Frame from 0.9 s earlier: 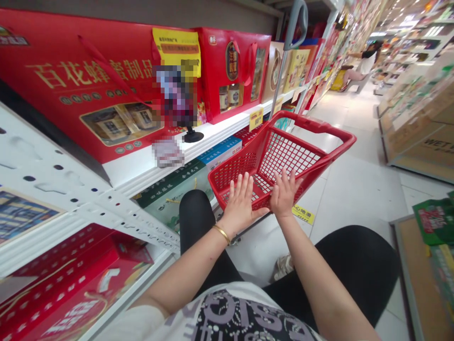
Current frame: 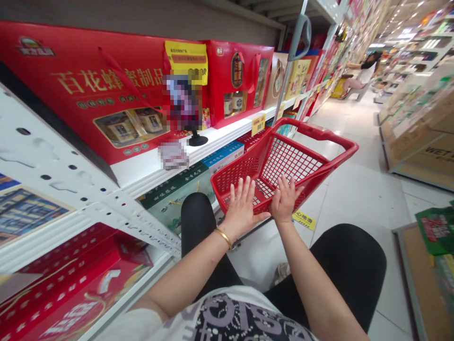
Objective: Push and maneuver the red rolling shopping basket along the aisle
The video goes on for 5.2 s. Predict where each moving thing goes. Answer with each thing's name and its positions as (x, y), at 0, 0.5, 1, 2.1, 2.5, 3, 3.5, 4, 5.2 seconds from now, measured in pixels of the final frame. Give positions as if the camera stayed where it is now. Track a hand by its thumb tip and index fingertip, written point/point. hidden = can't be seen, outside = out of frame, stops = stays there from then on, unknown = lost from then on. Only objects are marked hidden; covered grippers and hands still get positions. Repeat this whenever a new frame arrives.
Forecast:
right hand: (274, 193)/(274, 179) (278, 190)/(275, 180) (280, 189)/(274, 180) (277, 190)/(270, 185) (268, 195)/(261, 189) (269, 195)/(266, 182) (273, 194)/(269, 181) (277, 192)/(271, 181) (261, 201)/(254, 193)

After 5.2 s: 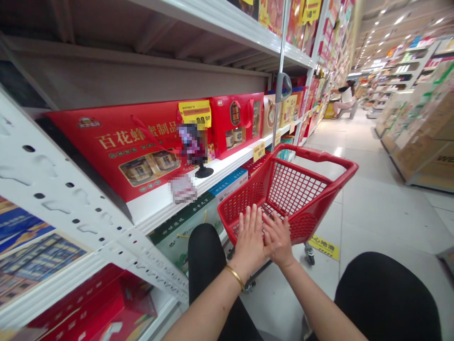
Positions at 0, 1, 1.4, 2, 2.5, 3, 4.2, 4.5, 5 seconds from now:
red rolling shopping basket: (278, 196) (278, 196) (280, 197) (283, 197) (287, 197) (287, 199) (292, 207) (293, 207) (295, 204)
right hand: (271, 230)/(263, 222) (267, 230)/(263, 216) (274, 226)/(274, 211) (282, 222)/(275, 212) (285, 224)/(281, 210) (276, 228)/(270, 214) (294, 218)/(289, 216) (294, 217)/(293, 222) (306, 216)/(321, 202)

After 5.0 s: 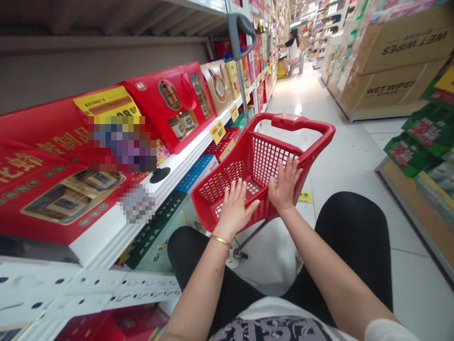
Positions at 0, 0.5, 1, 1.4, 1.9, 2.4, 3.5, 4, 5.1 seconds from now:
red rolling shopping basket: (258, 174) (257, 176) (254, 175) (255, 176) (254, 176) (253, 176) (253, 176) (252, 175) (245, 176)
left hand: (258, 202)/(247, 182) (260, 205)/(248, 186) (259, 205)/(247, 183) (258, 204)/(245, 182) (257, 204)/(245, 183) (257, 204)/(244, 183) (261, 207)/(245, 184) (259, 205)/(244, 183) (263, 210)/(245, 185)
right hand: (270, 181)/(278, 164) (267, 183)/(271, 166) (256, 190)/(251, 177) (264, 183)/(260, 170) (267, 182)/(266, 168) (263, 184)/(260, 171) (259, 190)/(255, 178) (267, 190)/(274, 176) (255, 192)/(248, 180)

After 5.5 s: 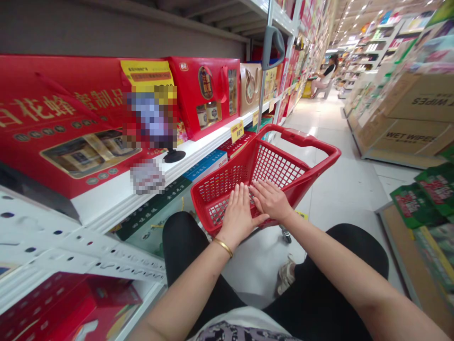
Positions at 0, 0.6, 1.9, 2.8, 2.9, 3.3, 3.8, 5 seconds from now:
left hand: (269, 215)/(248, 187) (270, 215)/(249, 185) (269, 215)/(249, 185) (268, 209)/(253, 183) (268, 209)/(253, 183) (266, 210)/(251, 185) (256, 210)/(242, 185) (240, 208)/(222, 186)
right hand: (256, 197)/(251, 187) (268, 190)/(263, 183) (259, 195)/(254, 184) (264, 189)/(261, 175) (261, 192)/(256, 178) (268, 187)/(263, 174) (266, 189)/(260, 178) (234, 208)/(227, 198)

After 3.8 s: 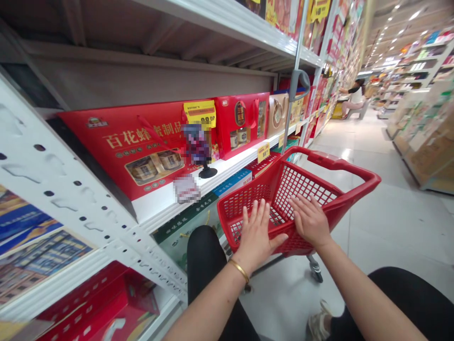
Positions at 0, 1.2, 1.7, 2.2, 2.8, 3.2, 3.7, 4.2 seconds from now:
red rolling shopping basket: (285, 203) (278, 200) (274, 190) (269, 182) stops
left hand: (283, 234)/(269, 205) (266, 229)/(249, 204) (269, 225)/(252, 201) (268, 220)/(250, 197) (277, 220)/(258, 191) (282, 222)/(268, 192) stops
right hand: (295, 213)/(287, 200) (259, 228)/(253, 217) (257, 219)/(254, 207) (254, 215)/(249, 206) (268, 203)/(262, 196) (290, 191)/(285, 181) (288, 191)/(286, 185) (309, 180)/(314, 171)

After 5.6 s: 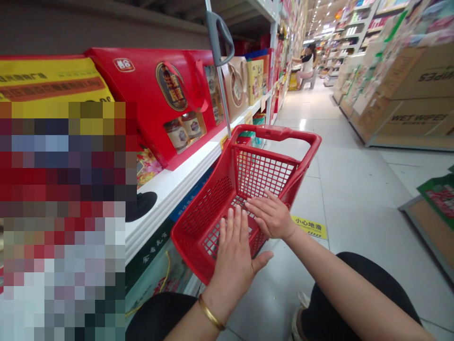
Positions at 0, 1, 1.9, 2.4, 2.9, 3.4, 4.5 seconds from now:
red rolling shopping basket: (243, 199) (245, 195) (244, 194) (245, 193) (243, 194) (245, 195) (257, 201)
left hand: (273, 252)/(247, 212) (272, 251)/(246, 211) (274, 259)/(245, 212) (273, 259)/(245, 212) (273, 257)/(245, 212) (273, 254)/(245, 211) (259, 237)/(241, 209)
right hand: (257, 217)/(246, 205) (262, 214)/(251, 201) (262, 216)/(250, 207) (263, 207)/(258, 195) (264, 208)/(258, 194) (264, 210)/(254, 199) (257, 216)/(248, 203)

